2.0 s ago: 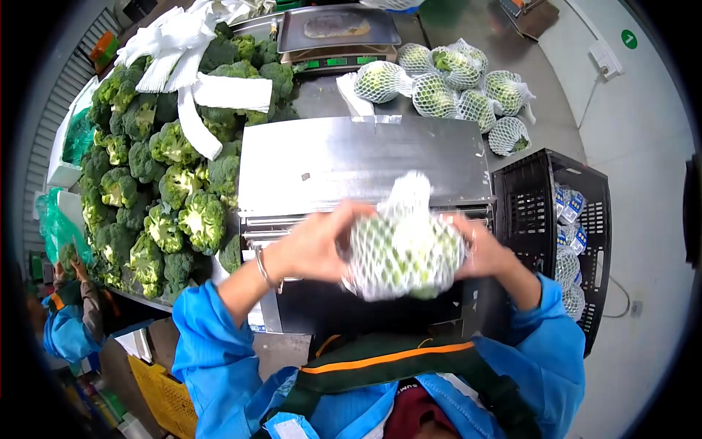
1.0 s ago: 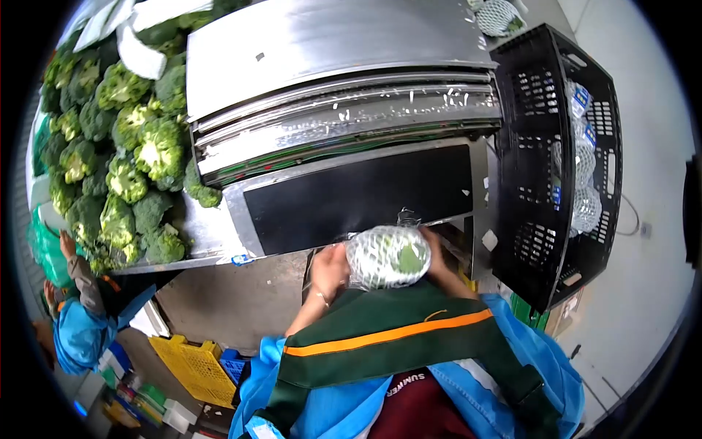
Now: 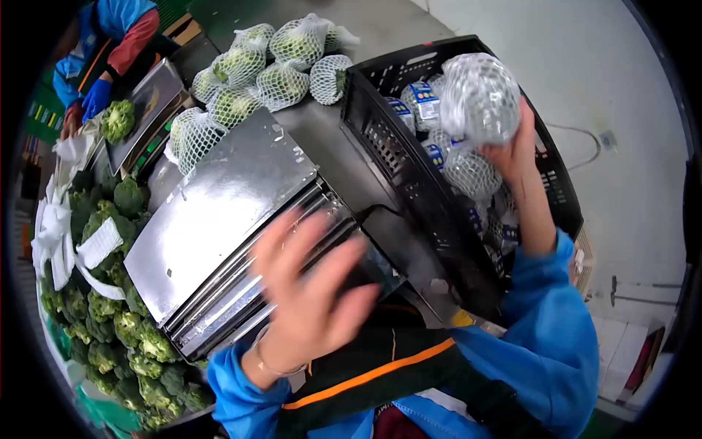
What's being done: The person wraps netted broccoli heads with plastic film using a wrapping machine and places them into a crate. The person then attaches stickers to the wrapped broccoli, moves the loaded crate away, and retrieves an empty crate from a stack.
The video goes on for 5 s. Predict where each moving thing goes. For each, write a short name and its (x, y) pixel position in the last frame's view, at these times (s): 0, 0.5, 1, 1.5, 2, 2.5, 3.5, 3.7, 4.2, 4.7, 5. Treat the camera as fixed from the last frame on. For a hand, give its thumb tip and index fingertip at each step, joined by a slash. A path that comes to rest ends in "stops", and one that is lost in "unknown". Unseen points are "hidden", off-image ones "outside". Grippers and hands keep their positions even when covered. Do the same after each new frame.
netted broccoli head: (479, 99) (442, 117) (461, 143) (479, 171) stops
black plastic crate: (461, 170) (461, 170) (461, 170) (461, 170) (461, 170) (461, 170) (461, 170) (461, 170) (477, 194) (461, 194) (459, 204)
strip of blue stickers: (244, 394) (244, 394) (260, 400) outside (473, 422) (531, 334) (486, 383) (449, 362) (354, 392) (300, 401) (295, 377)
blue and white sticker: hidden hidden hidden (301, 412) (495, 162) (487, 165) stops
blue and white sticker: hidden hidden hidden hidden (401, 345) (436, 293) (448, 109) stops
blue and white sticker: hidden hidden hidden hidden hidden hidden (419, 324) (433, 293) (517, 186) stops
left hand: (345, 290)/(331, 242) (259, 394)/(259, 388) (255, 391)/(254, 387) (312, 425)/(306, 418) (419, 409)/(392, 366) (466, 319)/(464, 303) (437, 355)/(433, 344) (420, 351)/(407, 353) (329, 403)/(313, 380) (287, 385)/(295, 391) (271, 371)/(278, 370)
right hand: (517, 100)/(478, 98) (459, 130)/(460, 100) (302, 399)/(290, 399) (311, 431)/(304, 430) (509, 161)/(508, 143) (513, 285)/(510, 245) (479, 301)/(465, 264) (504, 311)/(503, 305) (534, 184)/(548, 157) (516, 196)/(516, 182) (540, 239)/(549, 223)

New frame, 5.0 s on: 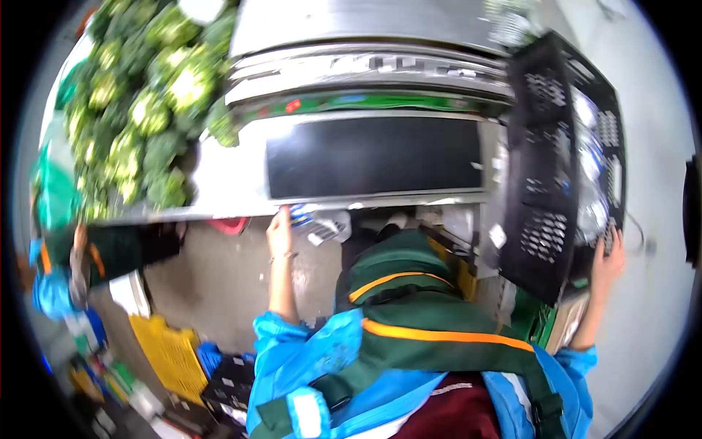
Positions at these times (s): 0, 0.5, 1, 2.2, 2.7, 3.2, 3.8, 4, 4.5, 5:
netted broccoli head: (557, 87) (557, 87) (554, 93) (291, 230) stops
black plastic crate: (565, 170) (573, 179) (596, 161) (594, 191) (594, 243) (583, 307) (412, 386) (377, 392) (228, 364) (146, 368)
left hand: (282, 208)/(287, 216) (600, 126)/(601, 120) (569, 110)/(559, 92) (589, 63)/(604, 58) unknown
right hand: (603, 241)/(616, 230) (593, 276)/(606, 274) (612, 125)/(614, 120) (586, 288)/(583, 287) unknown

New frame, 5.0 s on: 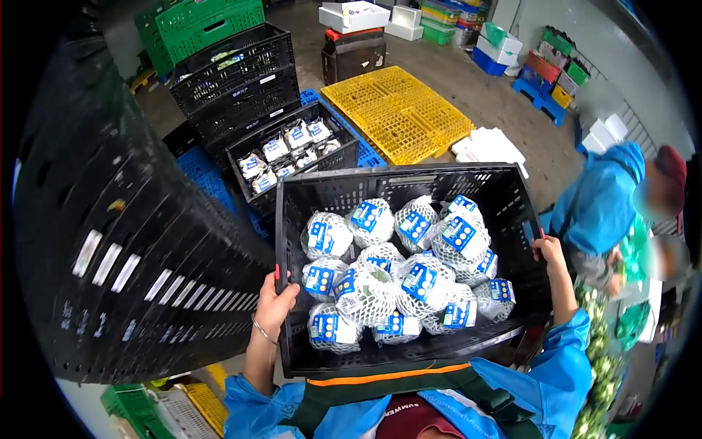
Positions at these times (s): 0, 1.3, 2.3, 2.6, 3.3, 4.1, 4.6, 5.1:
black plastic crate: (406, 269) (423, 78) (356, 100) (356, 99) (356, 99) hidden hidden hidden
left hand: (297, 286)/(288, 273) (387, 57)/(387, 59) (325, 92)/(321, 93) (351, 94)/(347, 95) (436, 25)/(430, 26) unknown
right hand: (535, 243)/(534, 245) (478, 65)/(479, 67) (397, 86)/(399, 83) (408, 130)/(408, 122) (418, 136)/(418, 139) unknown

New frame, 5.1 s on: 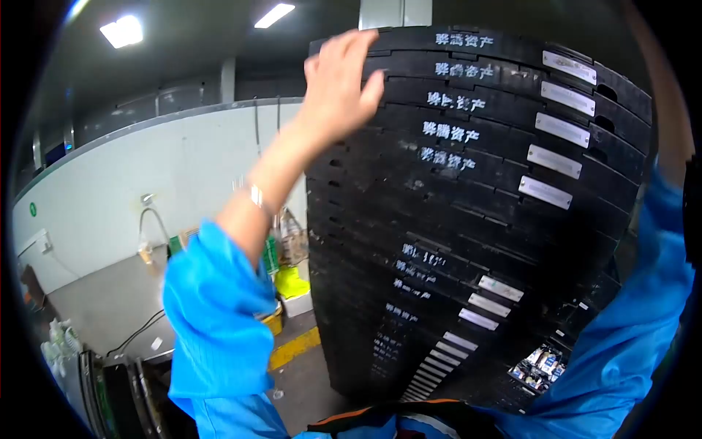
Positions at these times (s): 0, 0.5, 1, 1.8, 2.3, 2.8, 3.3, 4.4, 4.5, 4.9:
black folding crate: (472, 46) (466, 25) (430, 17) (289, 107) (170, 231) (118, 292) (192, 332) (227, 342) (227, 348) (225, 357)
left hand: (388, 61)/(379, 18) (416, 23)/(408, 8) (368, 10)/outside (275, 123)/(295, 111) (175, 287)/(182, 263) (131, 342)/(119, 322) (197, 367)/(196, 363) (211, 323)/(208, 324) (204, 327)/(198, 321) (228, 370)/(219, 365)
right hand: (516, 16)/(524, 0) (522, 38)/(527, 19) outside (314, 227)/(300, 177) (163, 196)/(190, 174) (176, 240)/(182, 244) (235, 316)/(238, 315) (280, 392)/(280, 376) (282, 401)/(280, 385) (271, 383)/(267, 384)

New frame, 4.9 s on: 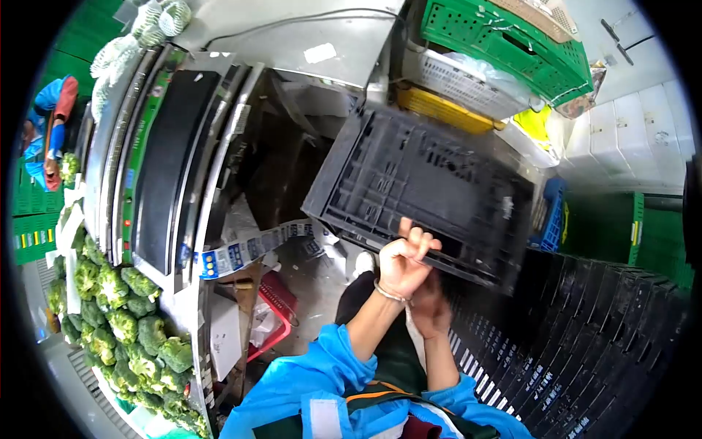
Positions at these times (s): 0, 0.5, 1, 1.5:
black folding crate: (422, 198) (411, 240) (409, 233) (406, 228)
left hand: (414, 249)/(406, 226) (340, 261)/(359, 256) (337, 250)/(353, 246) (346, 266)/(349, 275)
right hand: (438, 294)/(428, 269) (468, 276)/(453, 267) (464, 273)/(451, 268) (404, 256)/(397, 256)

